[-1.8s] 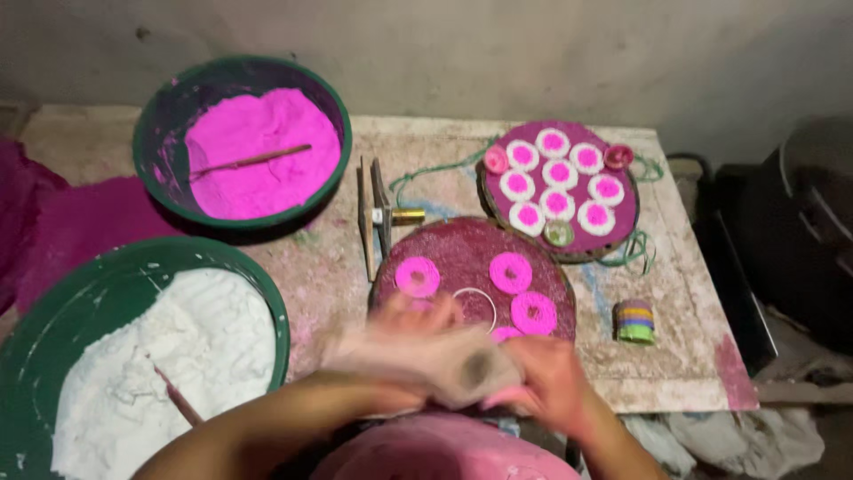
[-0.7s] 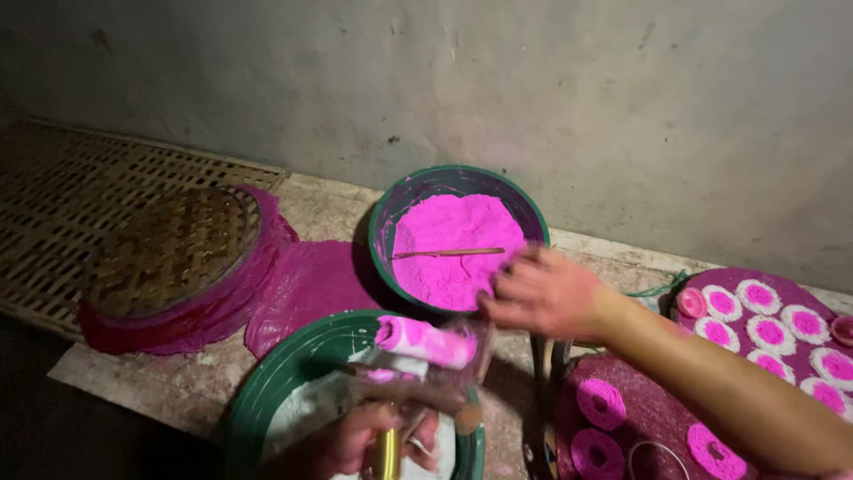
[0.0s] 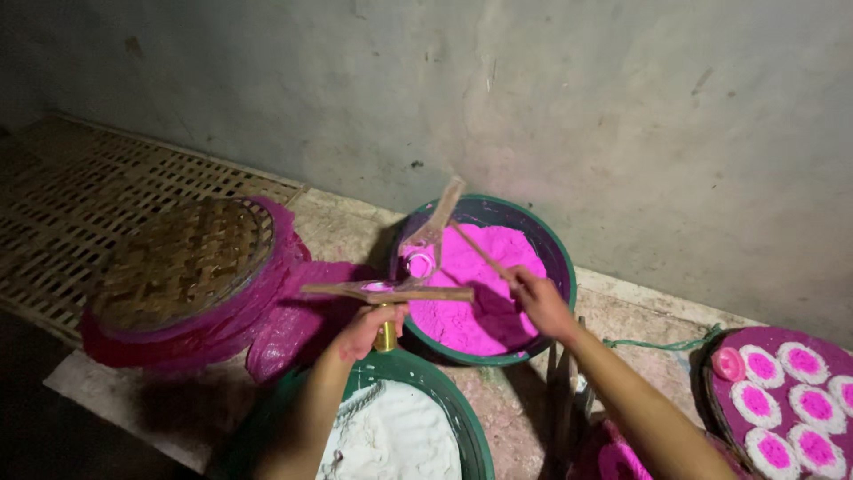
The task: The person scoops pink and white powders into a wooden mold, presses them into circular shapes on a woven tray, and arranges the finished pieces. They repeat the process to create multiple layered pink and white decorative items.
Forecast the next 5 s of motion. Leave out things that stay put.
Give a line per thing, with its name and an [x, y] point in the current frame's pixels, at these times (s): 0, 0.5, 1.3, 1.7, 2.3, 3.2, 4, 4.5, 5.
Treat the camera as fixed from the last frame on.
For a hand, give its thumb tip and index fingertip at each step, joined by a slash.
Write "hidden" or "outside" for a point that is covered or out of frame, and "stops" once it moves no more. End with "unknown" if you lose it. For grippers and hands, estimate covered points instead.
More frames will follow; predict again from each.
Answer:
wooden dough press with brass nozzle (pink-stained): [404, 277] [415, 284] [394, 272] [405, 283] [379, 272] [406, 266] [467, 332] [441, 344] [447, 345]
wooden spatula with pink dough stains: [485, 255] [475, 281] [501, 296] [497, 285] [492, 284] [466, 305] [545, 335] [508, 357] [465, 352]
left hand: [405, 302]/[411, 310] [410, 316]/[417, 328] [405, 299]/[410, 302] [419, 309]/[402, 266] [391, 292]/[353, 248] [432, 277]/[425, 264] [487, 355]/[478, 304] [447, 381]/[447, 358] [465, 379]/[462, 350]
right hand: [507, 280]/[501, 276] [518, 318]/[500, 298] [523, 307]/[508, 291] [520, 301]/[500, 296] [518, 303]/[504, 289] [476, 310]/[482, 312] [568, 342]/[555, 328] [563, 382]/[550, 355] [505, 375]/[491, 348]

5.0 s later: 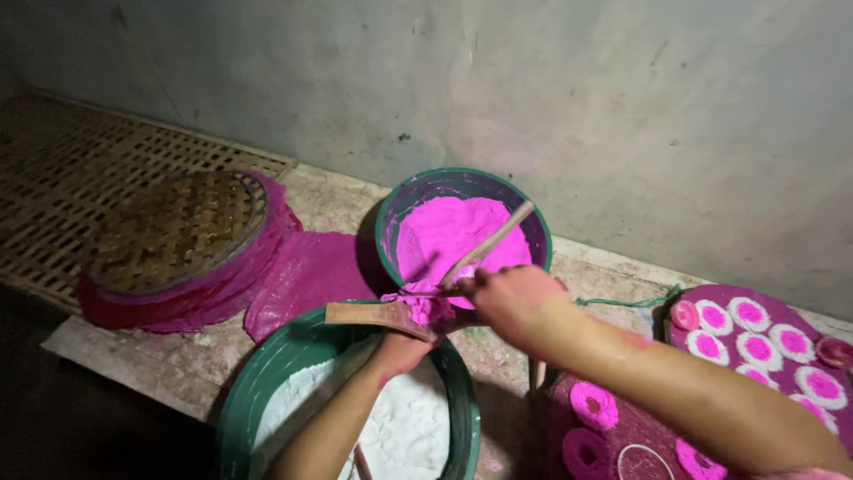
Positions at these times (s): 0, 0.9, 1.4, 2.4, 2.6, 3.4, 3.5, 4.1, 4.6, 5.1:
wooden dough press with brass nozzle (pink-stained): [429, 299] [408, 283] [393, 274] [417, 203] [385, 189] [560, 442] [568, 442] outside outside [670, 466]
wooden spatula with pink dough stains: [446, 292] [465, 282] [468, 288] [459, 262] [475, 264] [448, 273] stops
left hand: [445, 328]/[443, 304] [426, 303]/[414, 260] [409, 294]/[400, 268] [433, 204]/[396, 154] [410, 195]/[367, 163] [552, 461]/[554, 427] [564, 476]/[577, 440] [724, 457]/[702, 396] [621, 379]/[646, 392] [568, 367]/[584, 377]
right hand: [482, 306]/[470, 285] [502, 282]/[498, 277] [504, 304]/[501, 301] [459, 269]/[448, 244] [478, 274]/[465, 254] outside/[651, 469] outside/[641, 464] outside outside outside

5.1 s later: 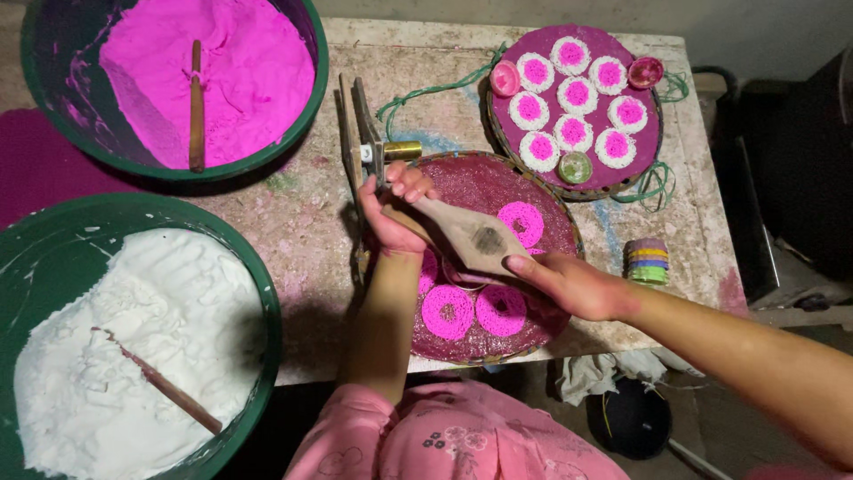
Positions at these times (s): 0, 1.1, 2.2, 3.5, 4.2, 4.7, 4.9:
wooden dough press with brass nozzle (pink-stained): [477, 243] [533, 229] [686, 271] [613, 263] [470, 261] [432, 248] [450, 243]
thin white ring mold: [464, 271] [464, 271] [462, 195] [419, 268] [423, 271] stops
left hand: [371, 179]/[389, 183] [442, 184]/[474, 182] [465, 221]/[444, 146] [420, 298]/[403, 233] [339, 172]/[382, 176] [310, 194]/[339, 205] [340, 189]/[362, 200]
right hand: [513, 261]/[537, 304] [583, 258]/[579, 280] [719, 334]/[641, 299] [642, 318]/[578, 293] [519, 264]/[503, 302] [465, 261]/[482, 280] [481, 256]/[492, 266]

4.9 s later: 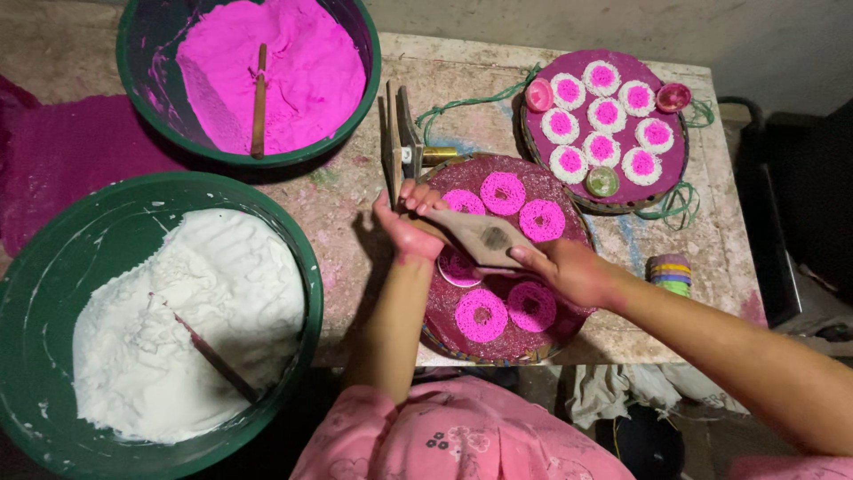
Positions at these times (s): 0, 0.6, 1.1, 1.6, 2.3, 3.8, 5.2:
wooden dough press with brass nozzle (pink-stained): [484, 241] [467, 241] [543, 195] [625, 225] [646, 241] [719, 263] [741, 279]
thin white ring mold: [461, 267] [461, 267] [461, 267] [465, 260] [414, 228] [377, 279] [399, 235]
left hand: [382, 186]/[402, 198] [360, 179]/[382, 194] [453, 239]/[444, 198] [466, 290]/[463, 223] [420, 256]/[397, 189] [356, 276]/[353, 266] [369, 239]/[363, 232]
right hand: [515, 253]/[522, 267] [494, 255]/[501, 267] [577, 218]/[579, 244] [652, 271]/[601, 286] [670, 290]/[612, 288] [715, 309]/[655, 297] [719, 324]/[675, 313]

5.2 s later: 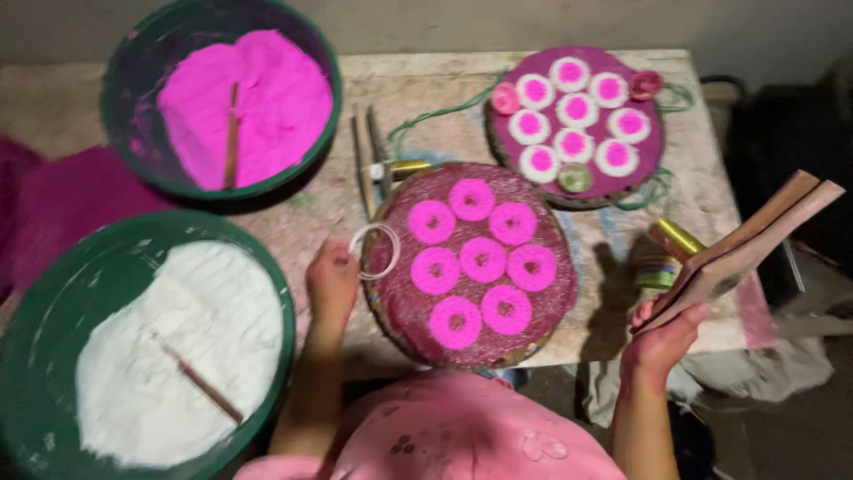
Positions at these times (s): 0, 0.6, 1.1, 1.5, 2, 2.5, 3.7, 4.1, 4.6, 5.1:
wooden dough press with brass nozzle (pink-stained): [720, 264] [706, 264] [697, 260] stops
wooden dough press with brass nozzle (gray, white-stained): [375, 169] [375, 169] [375, 169] [376, 144] [397, 252] [488, 292] [474, 248] [454, 247] [466, 229] [453, 217]
thin white ring mold: [375, 251] [347, 302] stops
left hand: [352, 256]/[347, 249] [331, 304]/[323, 299] [346, 314]/[310, 294] [377, 352]/[377, 332] [382, 190]/[346, 140] [364, 208]/[420, 199] [364, 175]/[390, 193] [361, 190]/[386, 206] [407, 212]/[439, 222] [378, 147]/[394, 154]
right hand: [705, 311]/[664, 303] [691, 295]/[736, 302] [382, 161]/[409, 127] [357, 123]/[397, 117] [406, 259]/[403, 184] [548, 301]/[541, 343] [531, 260]/[542, 288] [493, 251]/[510, 274] [507, 245]/[497, 247] [504, 226]/[505, 261]

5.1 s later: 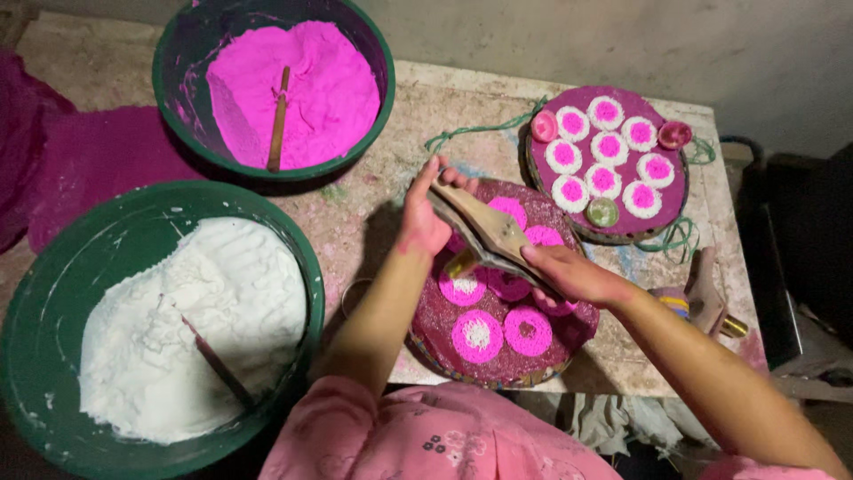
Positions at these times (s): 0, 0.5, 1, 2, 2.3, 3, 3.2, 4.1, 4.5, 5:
wooden dough press with brass nozzle (gray, white-stained): [488, 235] [484, 212] [493, 198] [529, 251] [540, 242] [566, 225] [575, 202] [306, 408] [130, 360] [159, 290]
left hand: [429, 156]/[443, 165] [423, 140]/[428, 163] [436, 171]/[471, 195] [476, 173]/[480, 199] [487, 166]/[492, 191] [504, 252]/[487, 217] [496, 267]/[501, 226] [291, 419]/[311, 380] [95, 392]/[118, 363] [188, 327]/[152, 291]
right hand: [534, 250]/[528, 284] [511, 229]/[524, 243] [526, 222]/[522, 223] [564, 267]/[562, 274] [576, 256]/[580, 270] [597, 261]/[592, 275] [587, 257]/[571, 278] [351, 405]/[362, 370] [312, 321]/[293, 296] [219, 198]/[208, 180]

